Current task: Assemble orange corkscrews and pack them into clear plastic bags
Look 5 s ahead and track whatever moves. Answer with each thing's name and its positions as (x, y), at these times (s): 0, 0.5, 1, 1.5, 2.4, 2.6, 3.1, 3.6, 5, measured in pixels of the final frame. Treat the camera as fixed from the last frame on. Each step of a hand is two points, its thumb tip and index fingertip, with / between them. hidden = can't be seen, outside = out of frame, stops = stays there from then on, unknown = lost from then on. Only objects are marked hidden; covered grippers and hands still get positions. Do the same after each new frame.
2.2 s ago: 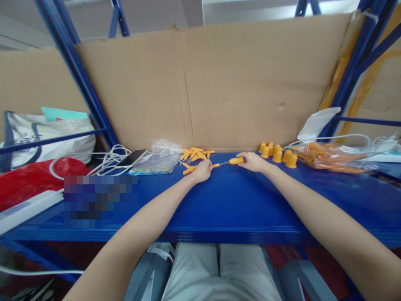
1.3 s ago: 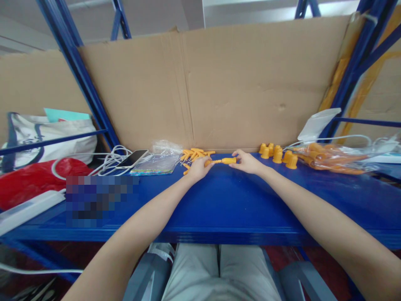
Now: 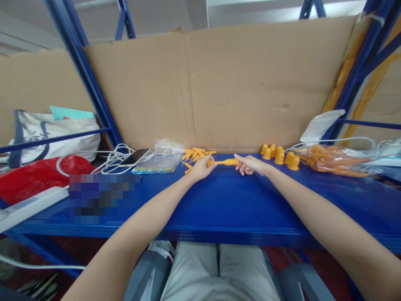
orange T-handle corkscrew: (215, 163) (215, 162) (215, 162) (216, 162) (215, 162) (215, 162) (215, 161) (215, 161) (242, 153)
orange corkscrew sleeve: (232, 162) (232, 161) (231, 161) (231, 161) (231, 161) (230, 161) (230, 160) (230, 160) (246, 159)
left hand: (216, 164)/(214, 163) (216, 163)/(214, 162) (215, 163)/(214, 162) (216, 163)/(214, 161) (216, 163)/(214, 162) (215, 163)/(214, 162) (216, 163)/(215, 161) (217, 162)/(215, 161) (207, 166)/(208, 161)
right hand: (232, 153)/(237, 169) (234, 156)/(233, 167) (234, 158)/(236, 164) (233, 156)/(233, 163) (232, 161)/(232, 161) (231, 157)/(233, 164) (233, 152)/(232, 166) (232, 152)/(234, 165) (242, 162)/(245, 150)

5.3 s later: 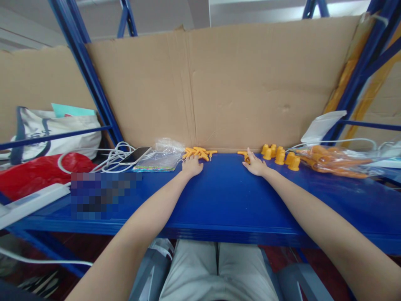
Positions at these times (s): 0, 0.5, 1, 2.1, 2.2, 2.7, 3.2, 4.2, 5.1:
orange T-handle corkscrew: hidden hidden hidden hidden hidden (222, 166) (223, 168) (220, 165) (206, 160)
left hand: (202, 163)/(200, 157) (201, 156)/(199, 158) (192, 154)/(193, 151) (194, 156)/(201, 153) (194, 152)/(203, 149) (207, 153)/(213, 153) (214, 167)/(213, 167) (217, 167)/(215, 169) (206, 160)/(205, 160)
right hand: (242, 161)/(246, 148) (242, 161)/(246, 147) (243, 157)/(247, 147) (245, 160)/(243, 157) (246, 160)/(244, 158) (249, 158)/(249, 157) (253, 157)/(252, 157) (262, 151)/(263, 147) (269, 153)/(273, 150)

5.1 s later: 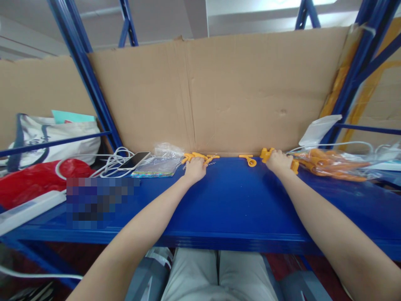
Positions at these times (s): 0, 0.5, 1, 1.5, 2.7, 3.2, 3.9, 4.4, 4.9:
orange T-handle corkscrew: (206, 165) (212, 166) (216, 169) (218, 168) (214, 165) stops
orange corkscrew sleeve: (269, 156) (260, 161) (239, 164) (231, 167) (230, 164) stops
left hand: (205, 164)/(204, 164) (212, 167)/(212, 166) (214, 170)/(214, 170) (216, 170)/(217, 169) (214, 166)/(213, 160) (216, 167)/(212, 163) stops
right hand: (268, 157)/(272, 153) (255, 166)/(258, 164) (244, 166)/(240, 163) (235, 168)/(231, 164) (232, 170)/(230, 160) (233, 156)/(234, 171) (233, 158)/(234, 169) (233, 162)/(233, 163) (232, 155)/(234, 168)

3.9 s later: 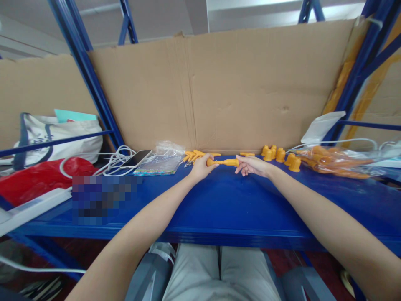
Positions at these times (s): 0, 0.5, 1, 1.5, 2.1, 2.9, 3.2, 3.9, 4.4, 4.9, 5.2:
left hand: (218, 165)/(213, 161) (218, 165)/(213, 161) (218, 165)/(213, 161) (219, 165)/(213, 161) (223, 164)/(215, 161) (220, 156)/(217, 162) (221, 156)/(217, 162) (220, 156)/(216, 161) stops
right hand: (234, 155)/(236, 166) (234, 160)/(234, 161) (233, 153)/(235, 166) (232, 160)/(232, 162) (232, 149)/(235, 158) (236, 153)/(238, 161) stops

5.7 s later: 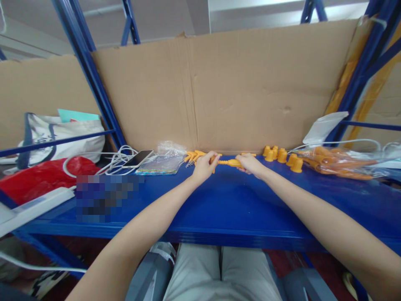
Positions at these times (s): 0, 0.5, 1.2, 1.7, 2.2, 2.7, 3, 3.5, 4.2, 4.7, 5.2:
orange T-handle corkscrew: (220, 162) (219, 162) (248, 138) (237, 153) (245, 155) (252, 154) (253, 154) (256, 155) stops
orange corkscrew sleeve: (236, 163) (236, 162) (260, 144) (256, 153) (252, 160) (253, 161) (254, 161) (255, 161) (261, 160) stops
orange corkscrew sleeve: (297, 166) (297, 166) (297, 166) (297, 166) (297, 166) (297, 166) (297, 166) (297, 166) (297, 166) (283, 165) (273, 165)
left hand: (219, 156)/(219, 160) (218, 155)/(218, 159) (210, 160)/(208, 154) (213, 167)/(211, 162) (209, 169)/(211, 167) (203, 169)/(210, 165) (202, 169)/(208, 164) (206, 168)/(211, 166) stops
right hand: (235, 159)/(236, 166) (233, 154)/(234, 163) (255, 143)/(259, 143) (241, 160)/(241, 157) (245, 162)/(247, 158) (247, 162)/(250, 162) (247, 162)/(248, 162) (250, 162)/(249, 155) (270, 150)/(273, 145) (284, 152)/(288, 148) (267, 159)/(266, 156)

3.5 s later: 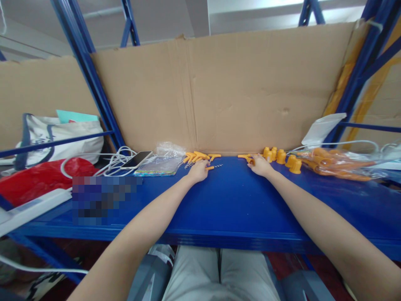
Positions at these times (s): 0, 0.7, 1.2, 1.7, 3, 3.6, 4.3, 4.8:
orange corkscrew sleeve: (296, 166) (296, 166) (283, 166) (272, 166) (270, 168) (238, 164) (239, 163) (234, 164)
right hand: (249, 163)/(248, 156) (269, 151)/(272, 146) (283, 153)/(287, 150) (266, 160)/(265, 157) (264, 167)/(262, 159) (239, 166)/(237, 164) (240, 166)/(238, 162) (235, 165)/(228, 159)

